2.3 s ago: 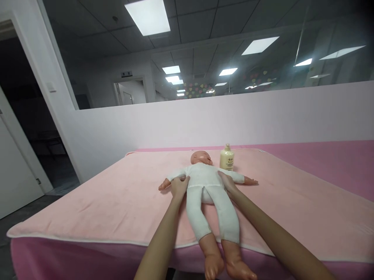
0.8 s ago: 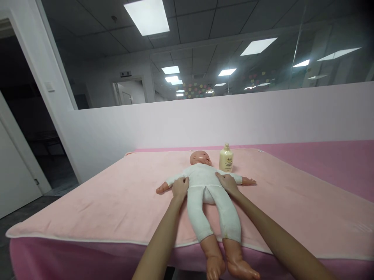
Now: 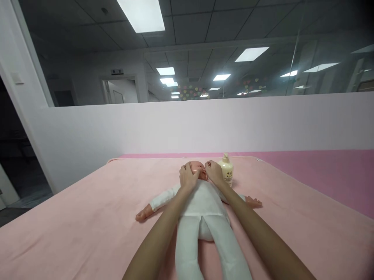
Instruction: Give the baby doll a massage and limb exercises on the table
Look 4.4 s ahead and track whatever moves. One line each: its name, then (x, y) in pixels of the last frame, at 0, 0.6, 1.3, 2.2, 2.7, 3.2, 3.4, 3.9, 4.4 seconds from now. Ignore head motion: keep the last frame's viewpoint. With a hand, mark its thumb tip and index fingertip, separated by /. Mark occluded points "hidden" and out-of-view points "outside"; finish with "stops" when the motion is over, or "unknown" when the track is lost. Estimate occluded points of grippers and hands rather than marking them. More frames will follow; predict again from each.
left hand: (199, 169)/(191, 163) (185, 169)/(184, 166) (190, 165)/(194, 160) (103, 164)/(117, 129) (124, 139)/(150, 96) (195, 158)/(192, 152) (194, 165)/(193, 159) (187, 166)/(191, 160) (193, 166)/(193, 160)
right hand: (208, 164)/(206, 166) (195, 162)/(193, 162) (195, 164)/(194, 161) unknown

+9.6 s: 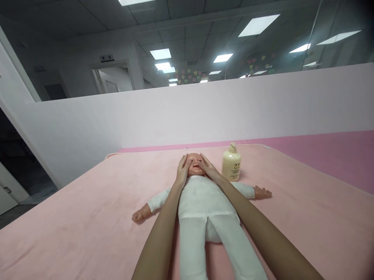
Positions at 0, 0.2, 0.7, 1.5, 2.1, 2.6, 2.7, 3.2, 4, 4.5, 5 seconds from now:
left hand: (191, 161)/(188, 154) (196, 170)/(187, 155) (187, 163)/(186, 156) (185, 161)/(185, 156) (192, 167)/(184, 156) (186, 161)/(185, 156) (186, 161)/(185, 156) (193, 169)/(185, 156) stops
right hand: (198, 162)/(200, 153) (197, 171)/(201, 154) (199, 168)/(201, 156) (202, 159)/(200, 155) (199, 166)/(199, 155) (201, 161)/(199, 155) (202, 161)/(199, 155) (197, 167)/(200, 155) (198, 167)/(200, 156) (200, 163)/(200, 156) (203, 159)/(200, 155)

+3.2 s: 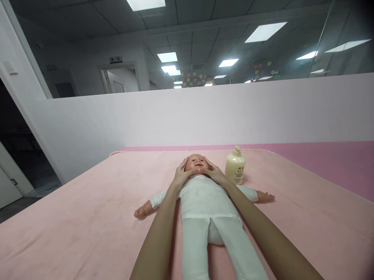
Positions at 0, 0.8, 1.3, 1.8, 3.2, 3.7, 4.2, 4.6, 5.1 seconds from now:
left hand: (197, 170)/(188, 157) (195, 167)/(189, 157) (194, 166)/(189, 157) (195, 168)/(189, 157) (199, 169)/(188, 157) (195, 167)/(188, 157) (192, 165)/(189, 157) (189, 161)/(188, 157) (196, 168)/(188, 157)
right hand: (201, 168)/(204, 157) (202, 168)/(204, 157) (204, 164)/(204, 157) (207, 161)/(204, 156) (201, 168)/(204, 157) (205, 163)/(204, 157) stops

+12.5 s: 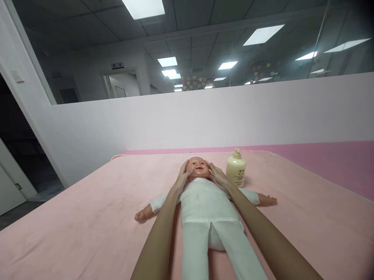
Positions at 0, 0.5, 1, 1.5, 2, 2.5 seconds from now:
right hand: (209, 163)/(204, 159) (204, 169)/(204, 160) stops

